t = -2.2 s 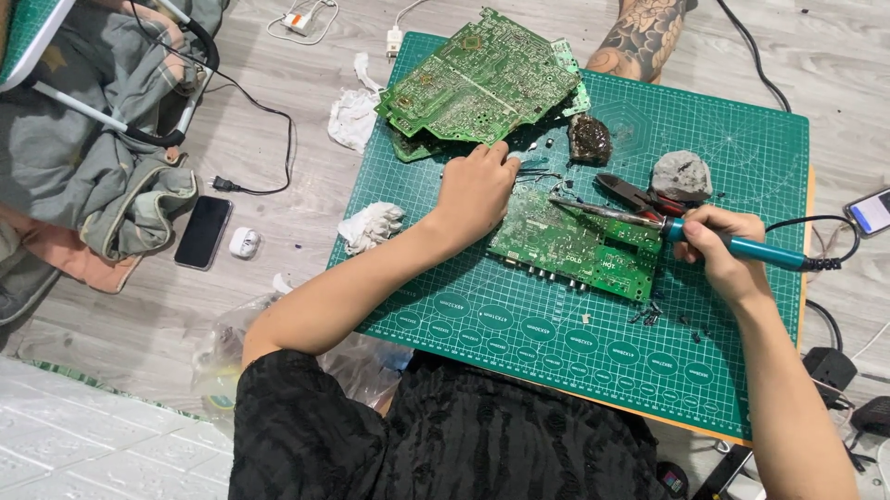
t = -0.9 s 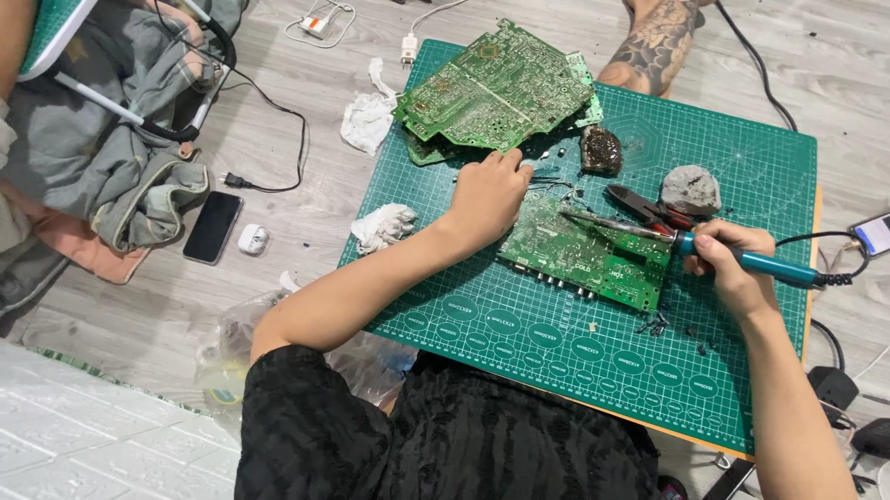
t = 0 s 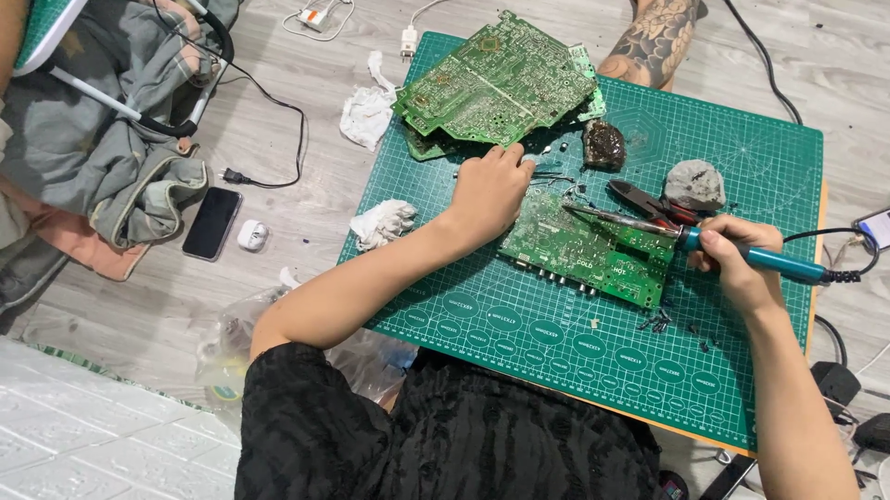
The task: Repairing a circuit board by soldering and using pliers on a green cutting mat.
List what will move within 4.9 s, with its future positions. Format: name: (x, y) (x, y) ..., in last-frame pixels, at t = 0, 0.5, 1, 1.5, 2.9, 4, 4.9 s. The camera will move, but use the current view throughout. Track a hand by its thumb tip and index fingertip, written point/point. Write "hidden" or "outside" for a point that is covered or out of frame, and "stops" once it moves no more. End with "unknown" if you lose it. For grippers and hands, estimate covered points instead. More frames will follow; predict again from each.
teal-handled soldering iron: (693, 239) (691, 238) (732, 222) (779, 193) (742, 182) (751, 176) (766, 185)
crumpled grey wad: (695, 185) (695, 185) (695, 185) (695, 185) (694, 173) (691, 169) (689, 158)
right hand: (705, 236)/(698, 246) (703, 236)/(696, 246) (751, 219)/(733, 235) (804, 195)/(778, 204) (766, 176)/(734, 173) (780, 173)/(746, 177) (800, 182)/(761, 183)

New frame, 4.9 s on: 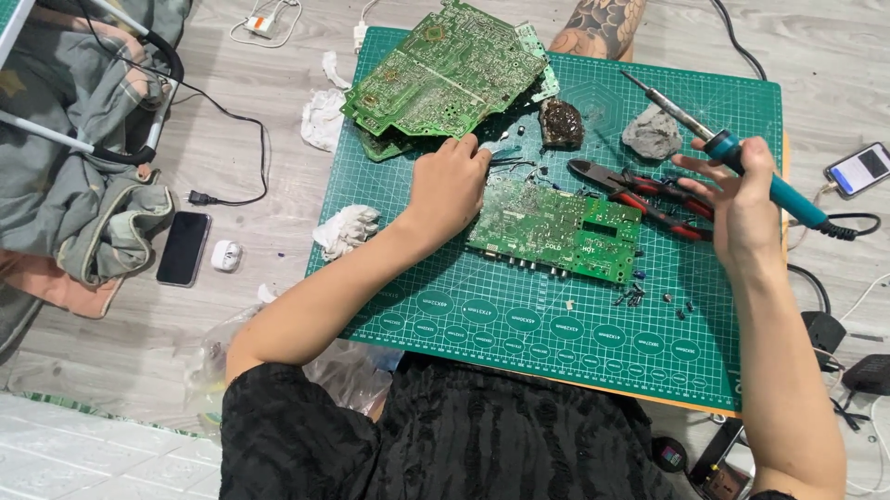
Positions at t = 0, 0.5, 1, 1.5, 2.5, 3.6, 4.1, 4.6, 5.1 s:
teal-handled soldering iron: (723, 147) (709, 150) (707, 149) (715, 155) (765, 149) (672, 201) (669, 197) (660, 200) (661, 199)
right hand: (755, 140)/(719, 145) (743, 142)/(709, 151) (737, 139)/(704, 158) (747, 150)/(723, 154) (790, 143)/(765, 147) (688, 194)/(675, 205) (685, 193)/(670, 201) (675, 197)/(665, 203) (674, 198)/(664, 199)

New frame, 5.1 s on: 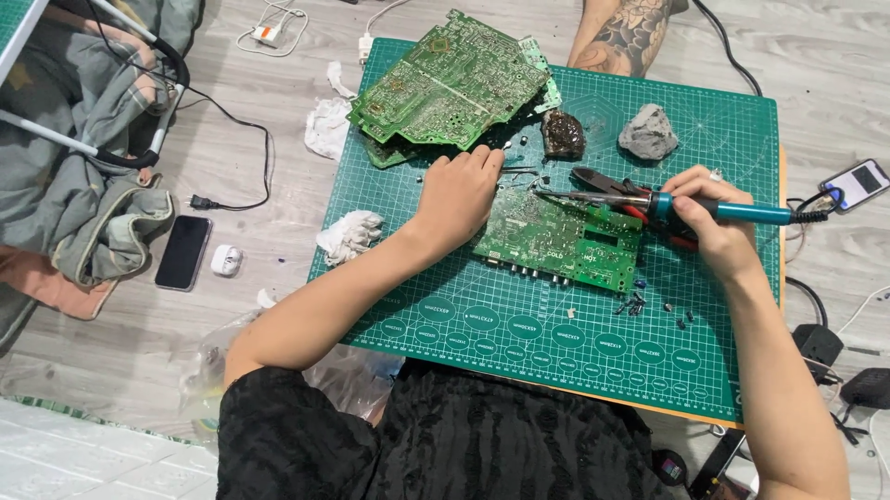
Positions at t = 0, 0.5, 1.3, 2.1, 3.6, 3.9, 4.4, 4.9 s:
right hand: (676, 205)/(667, 206) (677, 208)/(668, 208) (679, 207)/(670, 211) (680, 207)/(669, 212) (682, 208)/(672, 215) (675, 213)/(673, 216) (681, 211)/(669, 222) (667, 224)/(666, 222)

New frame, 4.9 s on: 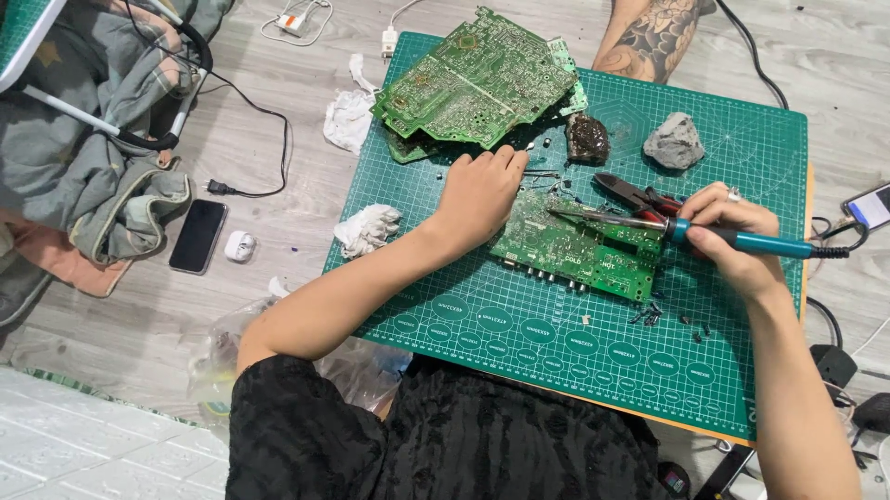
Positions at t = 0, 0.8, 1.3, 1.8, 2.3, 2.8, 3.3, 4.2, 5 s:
right hand: (687, 235)/(687, 233) (688, 241)/(677, 252) stops

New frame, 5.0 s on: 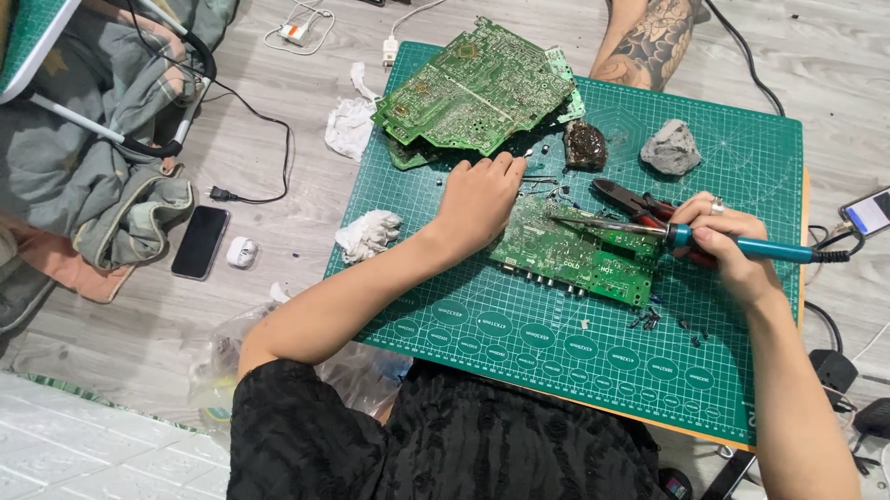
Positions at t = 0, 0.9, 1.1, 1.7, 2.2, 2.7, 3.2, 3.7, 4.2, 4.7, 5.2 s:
right hand: (695, 236)/(679, 252) (700, 239)/(689, 252) (701, 239)/(687, 249) (702, 234)/(688, 250) (709, 222)/(690, 245) (696, 227)/(679, 243) stops

